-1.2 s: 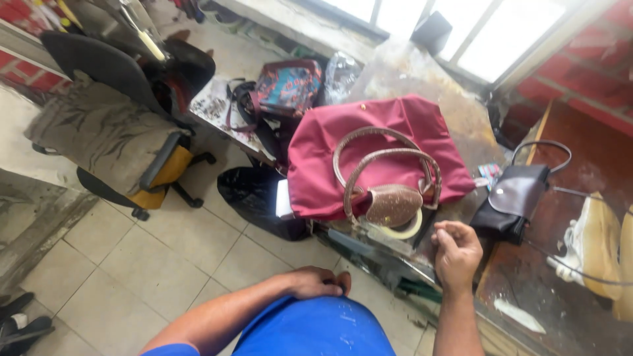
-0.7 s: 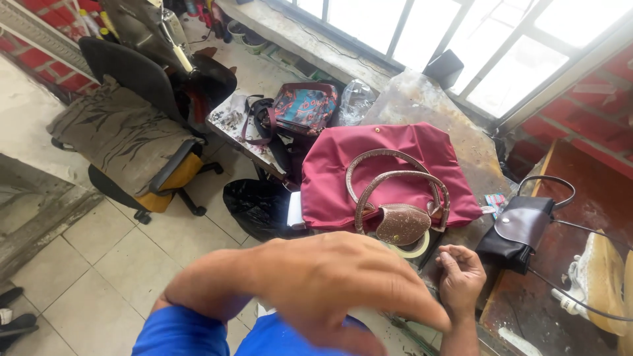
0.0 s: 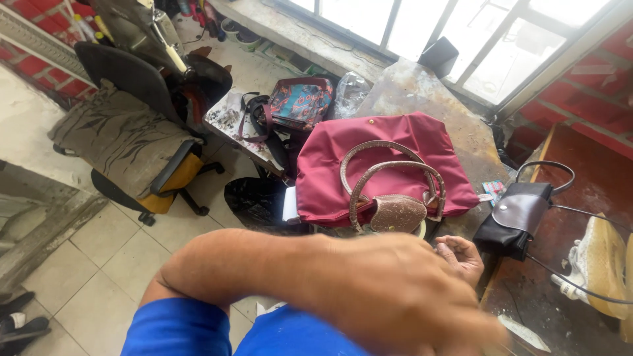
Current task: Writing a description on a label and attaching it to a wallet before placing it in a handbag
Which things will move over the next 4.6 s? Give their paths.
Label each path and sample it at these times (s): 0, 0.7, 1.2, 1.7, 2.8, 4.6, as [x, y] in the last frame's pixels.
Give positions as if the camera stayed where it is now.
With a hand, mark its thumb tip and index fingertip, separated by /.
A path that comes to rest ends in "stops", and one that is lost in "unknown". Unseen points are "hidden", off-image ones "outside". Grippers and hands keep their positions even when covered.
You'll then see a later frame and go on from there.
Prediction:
dark pink handbag with brown handles: [382, 172] [382, 172] [387, 166] [387, 167] [390, 163] [105, 228]
left hand: [438, 337]/[490, 331] [371, 221]/[367, 185] [368, 219]/[367, 187] [366, 197]/[351, 164] [427, 211]/[429, 180] [36, 135]/[62, 133]

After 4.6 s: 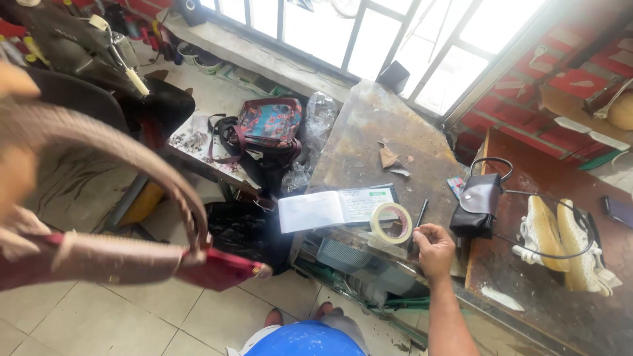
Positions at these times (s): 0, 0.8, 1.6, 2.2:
dark pink handbag with brown handles: [119, 255] outside outside outside
left hand: [34, 161]/[63, 157] outside outside outside
right hand: [416, 232]/[420, 229] outside/[320, 336] outside [499, 253]/[513, 243]

